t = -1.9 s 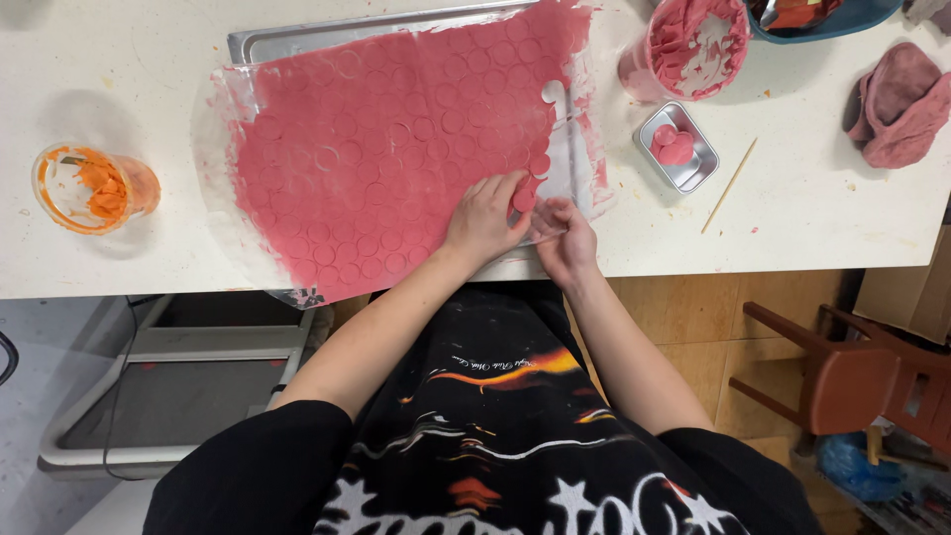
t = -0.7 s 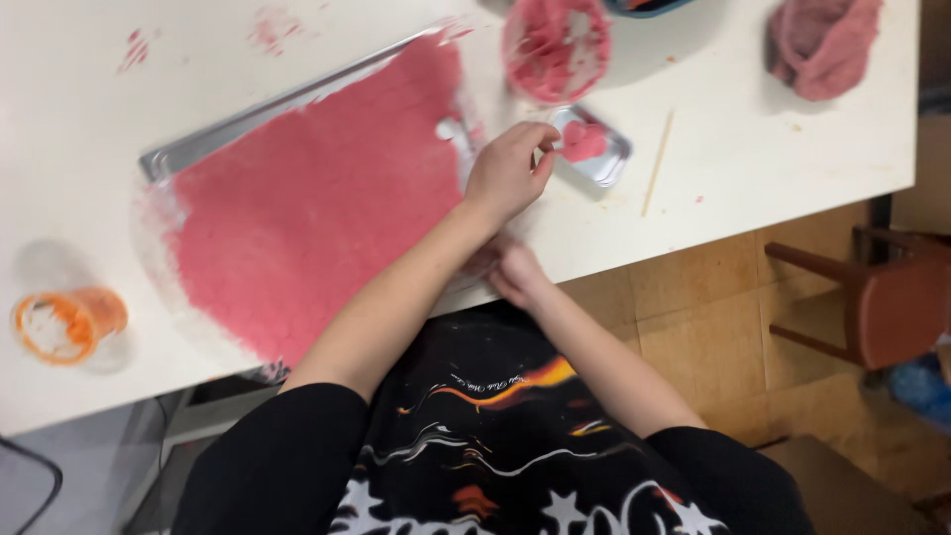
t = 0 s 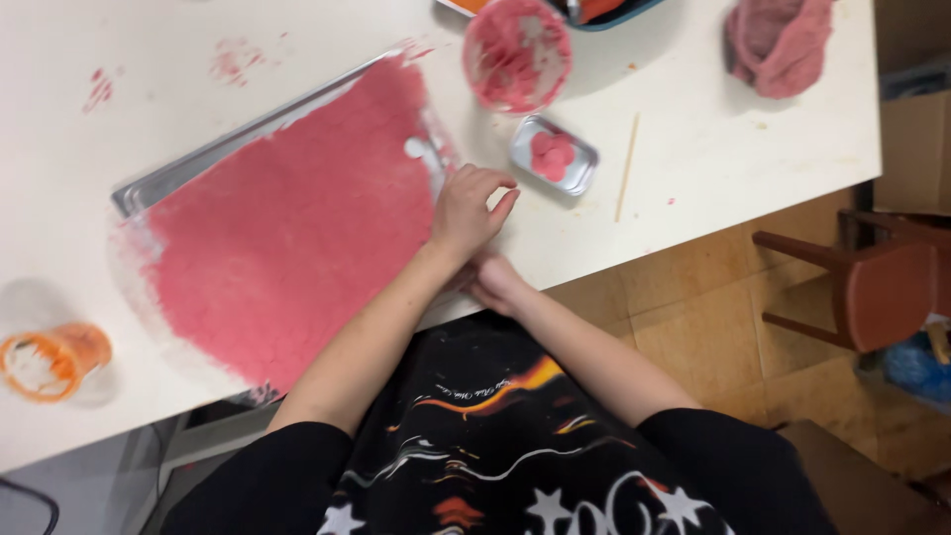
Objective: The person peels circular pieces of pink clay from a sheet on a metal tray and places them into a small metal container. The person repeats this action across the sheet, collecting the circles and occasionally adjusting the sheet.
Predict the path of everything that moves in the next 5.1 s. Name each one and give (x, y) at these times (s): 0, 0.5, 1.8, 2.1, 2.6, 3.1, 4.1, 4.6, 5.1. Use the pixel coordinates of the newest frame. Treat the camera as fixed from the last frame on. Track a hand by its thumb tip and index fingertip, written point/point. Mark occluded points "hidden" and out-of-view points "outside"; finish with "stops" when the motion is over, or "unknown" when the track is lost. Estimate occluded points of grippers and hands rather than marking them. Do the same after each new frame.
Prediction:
pink clay sheet on clear plastic film: (285, 230) (303, 217) (288, 220) (280, 211) (282, 216) (287, 220) (283, 218) (285, 215) (278, 229)
left hand: (513, 195)/(509, 186) (377, 216)/(378, 207) (417, 202)/(416, 198) (518, 112)/(511, 107) (554, 180)/(551, 168) (391, 231)/(389, 217) (414, 247)/(410, 219) (403, 239)/(401, 229) (476, 69)/(479, 26)
right hand: (463, 239)/(443, 245) (476, 229)/(491, 199) (481, 225)/(471, 216) (481, 229)/(470, 224) (470, 223)/(464, 212) (468, 229)/(459, 212) (461, 221)/(460, 218) (462, 221)/(462, 221) (464, 232)/(459, 226)

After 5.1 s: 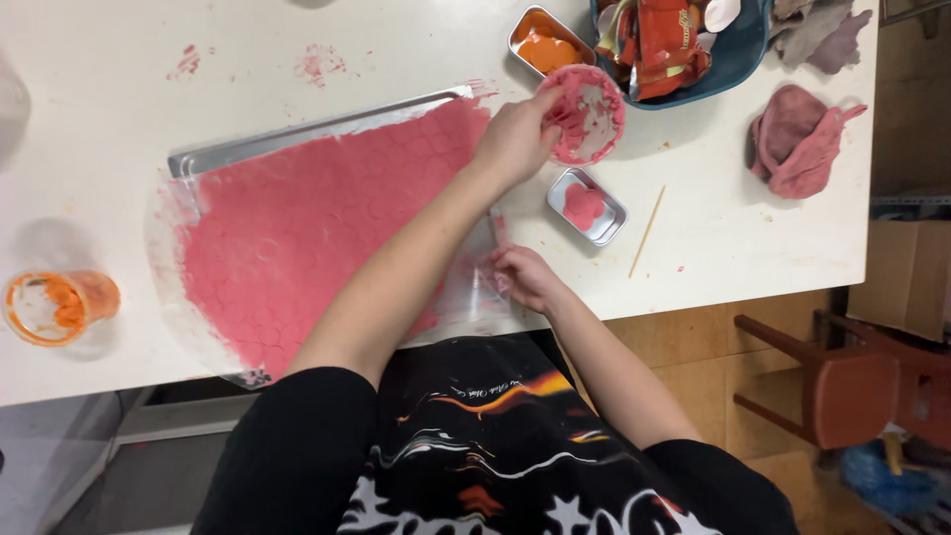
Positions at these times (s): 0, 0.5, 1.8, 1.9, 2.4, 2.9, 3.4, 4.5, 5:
pink clay sheet on clear plastic film: (327, 238) (325, 238) (327, 241) (333, 235) (320, 240) (316, 239) (310, 236) (321, 238) (292, 245)
torn piece of pink clay: hidden hidden hidden hidden hidden hidden hidden (405, 283) (445, 279)
left hand: (559, 130)/(566, 98) (385, 310)/(385, 300) (352, 317)/(369, 304) (360, 317)/(365, 309) (378, 316)/(373, 312) (382, 315)/(385, 301) (382, 315)/(386, 298) (389, 334)/(404, 338) (418, 282)/(432, 274)
right hand: (498, 265)/(495, 259) (479, 260)/(472, 250) (455, 270)/(443, 241) (415, 299)/(409, 282) (378, 318)/(363, 306) (376, 311)/(363, 306) (372, 307)/(363, 303) (400, 268)/(398, 269) (464, 266)/(458, 265)

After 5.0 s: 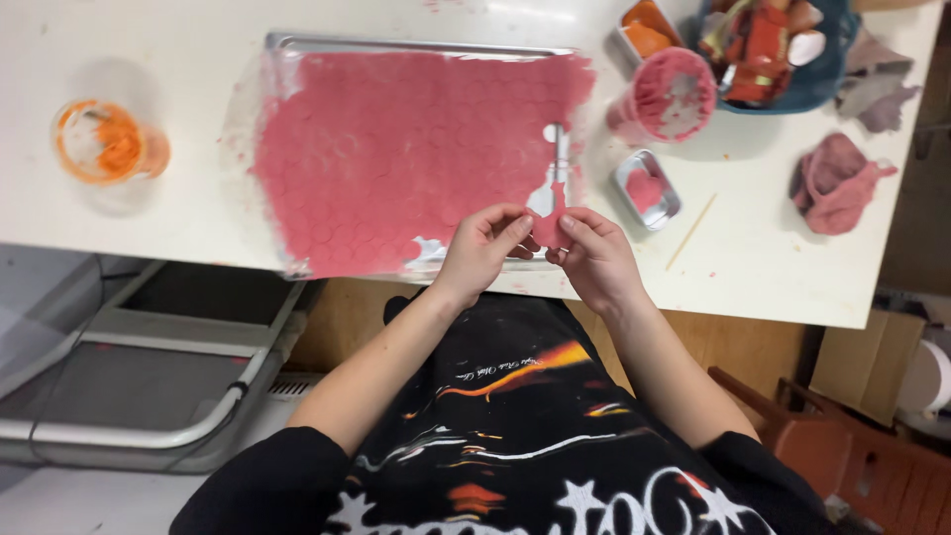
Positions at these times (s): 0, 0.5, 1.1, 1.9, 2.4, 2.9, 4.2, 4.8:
torn piece of pink clay: (548, 227) (632, 210) (649, 189) (628, 139) (627, 137) (660, 165) (653, 210) hidden
left hand: (525, 221)/(536, 219) (616, 203)/(616, 196) (636, 184)/(644, 155) (612, 134)/(615, 122) (612, 134)/(614, 122) (648, 162)/(653, 150) (622, 145)/(625, 131) (369, 256)/(366, 248)
right hand: (570, 219)/(563, 217) (647, 203)/(638, 201) (671, 171)/(658, 173) (667, 134)/(674, 128) (677, 148)/(670, 126) (662, 179)/(667, 150) (659, 209)/(671, 201) (587, 233)/(583, 228)

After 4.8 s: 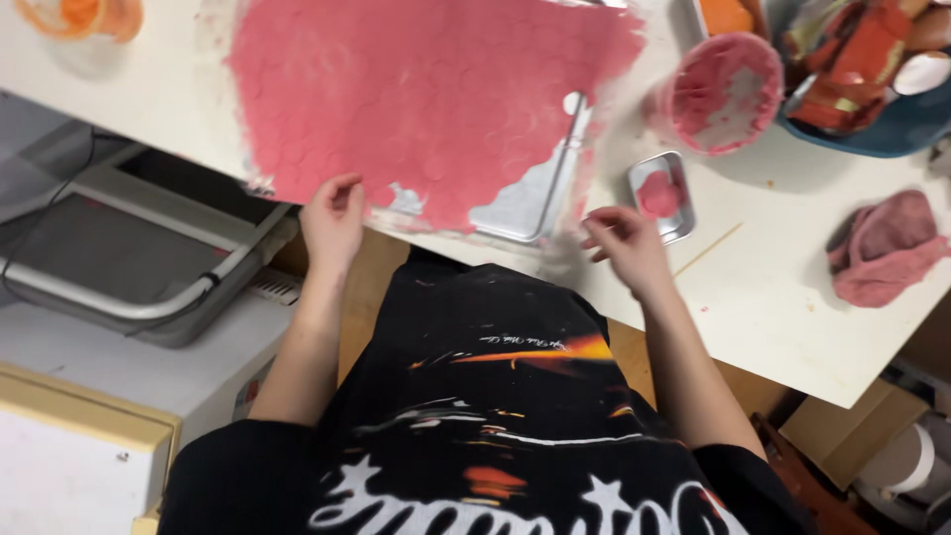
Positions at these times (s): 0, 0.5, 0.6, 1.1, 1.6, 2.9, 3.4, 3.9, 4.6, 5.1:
pink clay sheet on clear plastic film: (419, 101) (408, 98) (406, 97) (392, 96) (391, 95) (412, 95) (414, 87) (419, 108) (395, 122) (395, 116)
small pink clay circle: hidden hidden hidden (442, 197) (453, 201) (460, 193) (739, 164) hidden hidden hidden
left hand: (357, 189)/(356, 180) (414, 217)/(425, 215) (427, 212)/(439, 209) (436, 207)/(445, 198) (437, 207)/(449, 203) (439, 207)/(456, 202) (430, 208)/(438, 195) (429, 214)/(435, 197) (423, 217)/(429, 203) (425, 216)/(428, 199)
right hand: (592, 225)/(590, 218) (474, 219)/(480, 210) (462, 212)/(466, 200) (453, 213)/(463, 189) (451, 204)/(458, 193) (466, 187)/(467, 181) (746, 175)/(743, 161) (775, 110)/(796, 94) (430, 221)/(431, 208) (774, 115)/(766, 100)

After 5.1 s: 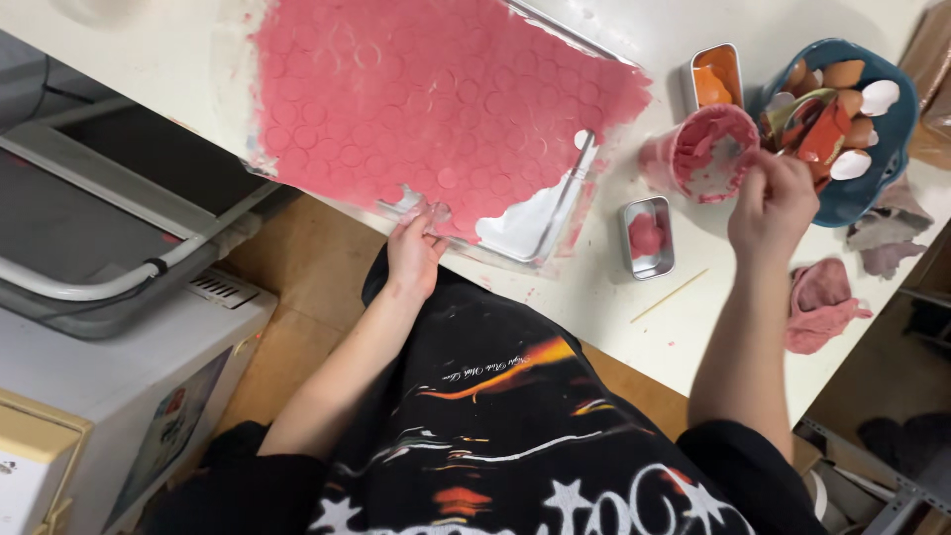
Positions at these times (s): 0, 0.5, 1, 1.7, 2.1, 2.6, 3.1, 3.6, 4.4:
small pink clay circle: hidden hidden (460, 213) (466, 206) (648, 226) (641, 219) hidden hidden hidden
left hand: (430, 214)/(431, 199) (448, 224)/(445, 202) (451, 222)/(451, 207) (452, 223)/(455, 210) (428, 213)/(434, 200) (418, 214)/(431, 207) (426, 213)/(432, 205) (436, 217)/(435, 208) (434, 216)/(445, 206)
right hand: (757, 172)/(751, 159) (616, 177)/(617, 168) (474, 221)/(470, 194) (478, 205)/(482, 203) (658, 228)/(663, 227) (637, 228)/(641, 223) (457, 216)/(454, 199) (452, 215)/(459, 212) (712, 151)/(707, 144)

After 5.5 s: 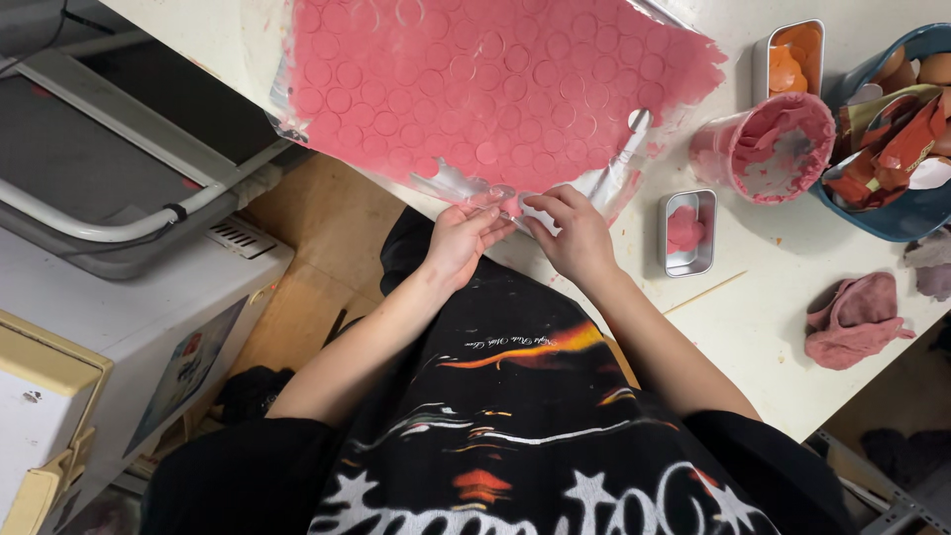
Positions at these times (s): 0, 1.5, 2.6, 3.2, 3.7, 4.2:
left hand: (492, 207)/(501, 198) (493, 215)/(498, 200) (494, 212)/(500, 209) (430, 190)/(436, 179) stops
right hand: (525, 222)/(526, 201) (771, 167)/(784, 168) (538, 212)/(530, 198) (484, 192)/(474, 174) (440, 187)/(437, 172) (442, 183)/(435, 171)

